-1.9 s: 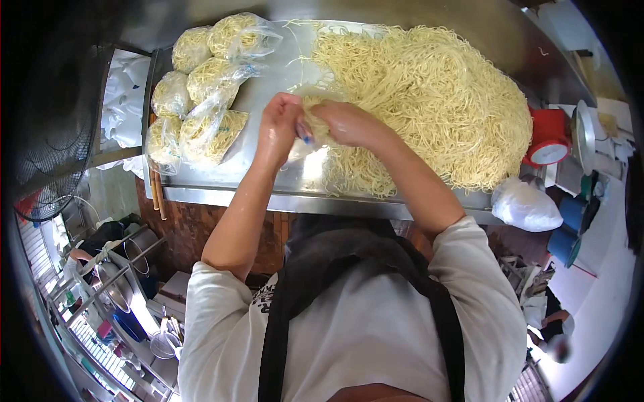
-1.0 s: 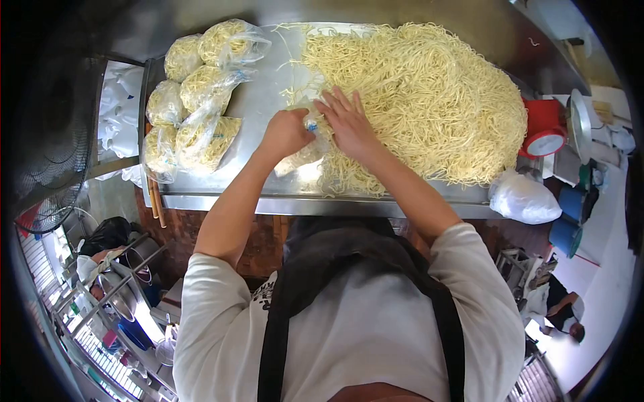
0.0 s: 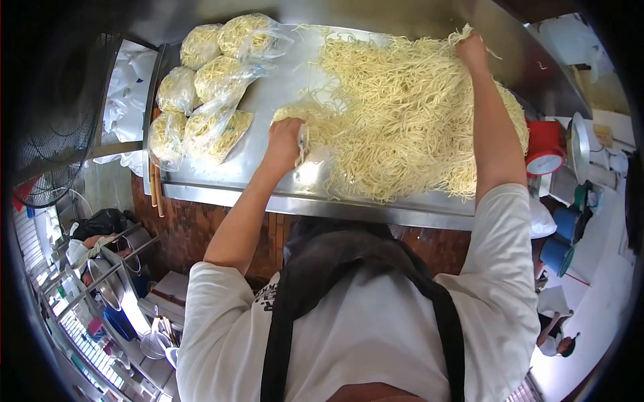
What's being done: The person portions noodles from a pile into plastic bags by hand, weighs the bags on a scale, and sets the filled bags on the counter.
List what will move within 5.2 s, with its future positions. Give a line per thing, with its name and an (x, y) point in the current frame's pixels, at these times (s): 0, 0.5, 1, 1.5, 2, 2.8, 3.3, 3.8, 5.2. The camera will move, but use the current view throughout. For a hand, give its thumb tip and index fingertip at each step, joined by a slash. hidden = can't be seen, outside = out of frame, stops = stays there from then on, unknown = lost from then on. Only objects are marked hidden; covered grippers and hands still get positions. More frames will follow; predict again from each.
clear plastic bag of noodles: (305, 126) (300, 126) (320, 137) (322, 138) (336, 143) (325, 145) (361, 142) (603, 168) (599, 179)
left hand: (307, 146)/(304, 124) (297, 128)/(293, 132) (287, 128)/(290, 137) (304, 113)/(302, 109) (324, 142)/(318, 139) (289, 123)/(293, 129) (301, 131)/(316, 123) unknown
right hand: (458, 41)/(467, 35) (321, 143)/(317, 129) (332, 163)/(334, 131) (357, 126)/(354, 126) unknown

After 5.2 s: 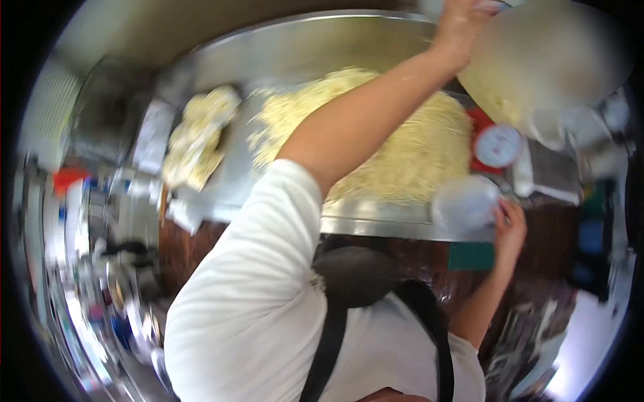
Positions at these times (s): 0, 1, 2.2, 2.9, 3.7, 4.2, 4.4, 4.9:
clear plastic bag of noodles: (503, 82) (220, 144) (215, 142) stops
clear plastic bag of noodles: hidden hidden (280, 181) (237, 185) (238, 113) (249, 37) (246, 51) (257, 125)
handful of yellow noodles: hidden hidden hidden hidden (276, 12) (228, 77) (249, 111) hidden
left hand: (479, 9)/(484, 11) (194, 124)/(190, 119) (269, 154)/(288, 150) (210, 174)/(211, 168) (217, 94)/(213, 95) (235, 37)/(231, 41) (232, 76)/(228, 74) (251, 147)/(248, 146)
right hand: (496, 211)/(502, 200) (489, 203)/(497, 201) (291, 191)/(295, 193) (289, 113)/(273, 105) outside (232, 61)/(237, 38) (242, 85)/(250, 65) (284, 146)/(279, 135)

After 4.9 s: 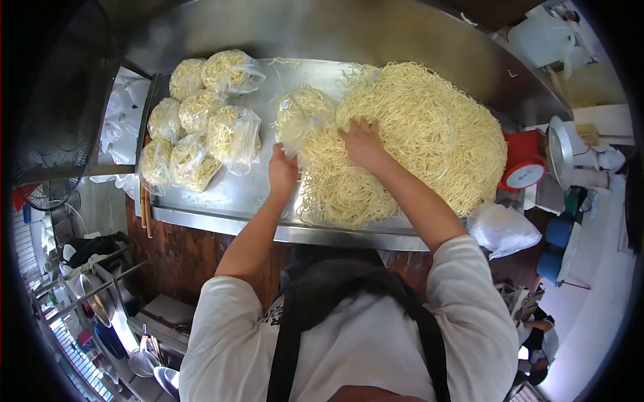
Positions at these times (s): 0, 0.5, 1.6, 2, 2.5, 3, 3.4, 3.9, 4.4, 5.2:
clear plastic bag of noodles: (304, 118) (303, 123) (318, 157) (314, 190) (289, 173) (281, 170) (300, 172) (295, 161) (284, 159) (289, 154)
left hand: (295, 149)/(289, 146) (323, 160)/(317, 156) (325, 144)/(325, 131) (317, 170)/(316, 149) (283, 185)/(287, 166) (297, 173)/(298, 175) (271, 156)/(275, 162) (263, 158)/(268, 165) (257, 151)/(264, 159) (309, 167)/(303, 167)
right hand: (338, 150)/(330, 133) (318, 127)/(314, 110) (352, 136)/(344, 112) (382, 96)/(382, 88) (394, 109)/(393, 101) (309, 174)/(300, 165) (336, 158)/(322, 144) (296, 171)/(280, 159) (281, 170)/(274, 162) (332, 149)/(331, 140)

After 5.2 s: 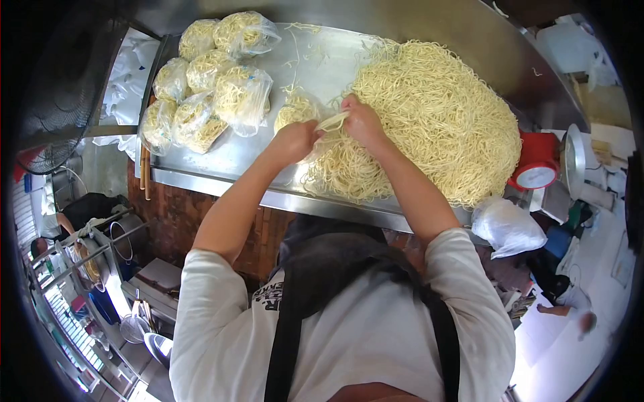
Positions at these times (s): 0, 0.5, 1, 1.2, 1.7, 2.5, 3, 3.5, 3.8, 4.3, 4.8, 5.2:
clear plastic bag of noodles: (299, 119) (297, 133) (291, 124) (294, 122) (295, 134) (599, 178) (589, 182) (589, 195) (587, 193) (595, 202) (339, 198) (220, 151)
left hand: (319, 133)/(313, 133) (273, 151)/(269, 148) (312, 145)/(308, 129) (297, 138)/(291, 138) (254, 124)/(265, 127) unknown
right hand: (345, 118)/(345, 108) (381, 78)/(385, 68) (321, 131)/(315, 128) (339, 115)/(338, 116) (294, 107)/(286, 87) unknown

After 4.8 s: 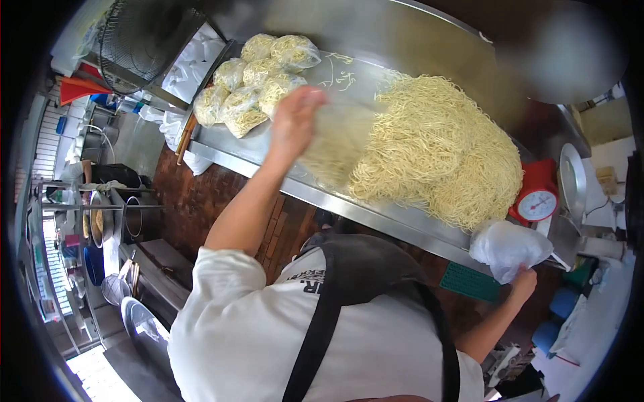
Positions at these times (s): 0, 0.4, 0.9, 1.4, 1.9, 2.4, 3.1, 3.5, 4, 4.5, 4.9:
clear plastic bag of noodles: (334, 146) (253, 139) stops
clear plastic bag of noodles: hidden (538, 246) (531, 177) (523, 201) (510, 202) (495, 194) (487, 195) (496, 203) (497, 196) (496, 201) (497, 209)
left hand: (318, 94)/(323, 101) (226, 127)/(225, 119) (318, 120)/(313, 112) (423, 149)/(416, 147) (333, 71)/(321, 67) (418, 101)/(418, 94) (391, 93)/(394, 91) (329, 88)/(320, 81) (397, 123)/(404, 117) (366, 87)/(366, 84) (380, 102)/(382, 98)
right hand: (524, 263)/(524, 273) (554, 268)/(556, 267) (541, 231)/(547, 214) (532, 212)/(532, 200) (525, 215)/(526, 200) (506, 203)/(505, 192) (500, 208)/(497, 192) (505, 213)/(505, 203) (506, 204)/(506, 192) (505, 207)/(507, 198) (505, 220)/(506, 207)

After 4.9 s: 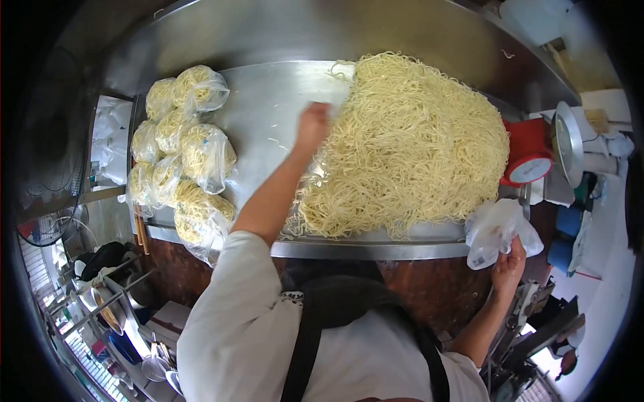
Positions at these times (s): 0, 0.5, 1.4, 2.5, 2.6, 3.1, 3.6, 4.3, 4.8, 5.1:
clear plastic bag of noodles: (493, 231) (501, 232) (390, 184) (276, 89) (283, 75) (297, 96) (287, 120) (298, 138) (307, 155) (271, 189)
handful of yellow noodles: hidden hidden hidden (529, 62) (546, 40) (317, 95) hidden hidden hidden hidden
left hand: (320, 115)/(321, 107) (316, 149)/(314, 137) (355, 162)/(365, 146) (234, 56)/(234, 62) (248, 40)/(240, 45) (293, 177)/(303, 168) (291, 158)/(288, 156) (334, 171)/(332, 164) (306, 149)/(310, 139) (263, 175)/(270, 158)
right hand: (504, 243)/(504, 226) (506, 246)/(507, 228) (425, 179)/(431, 154) unknown

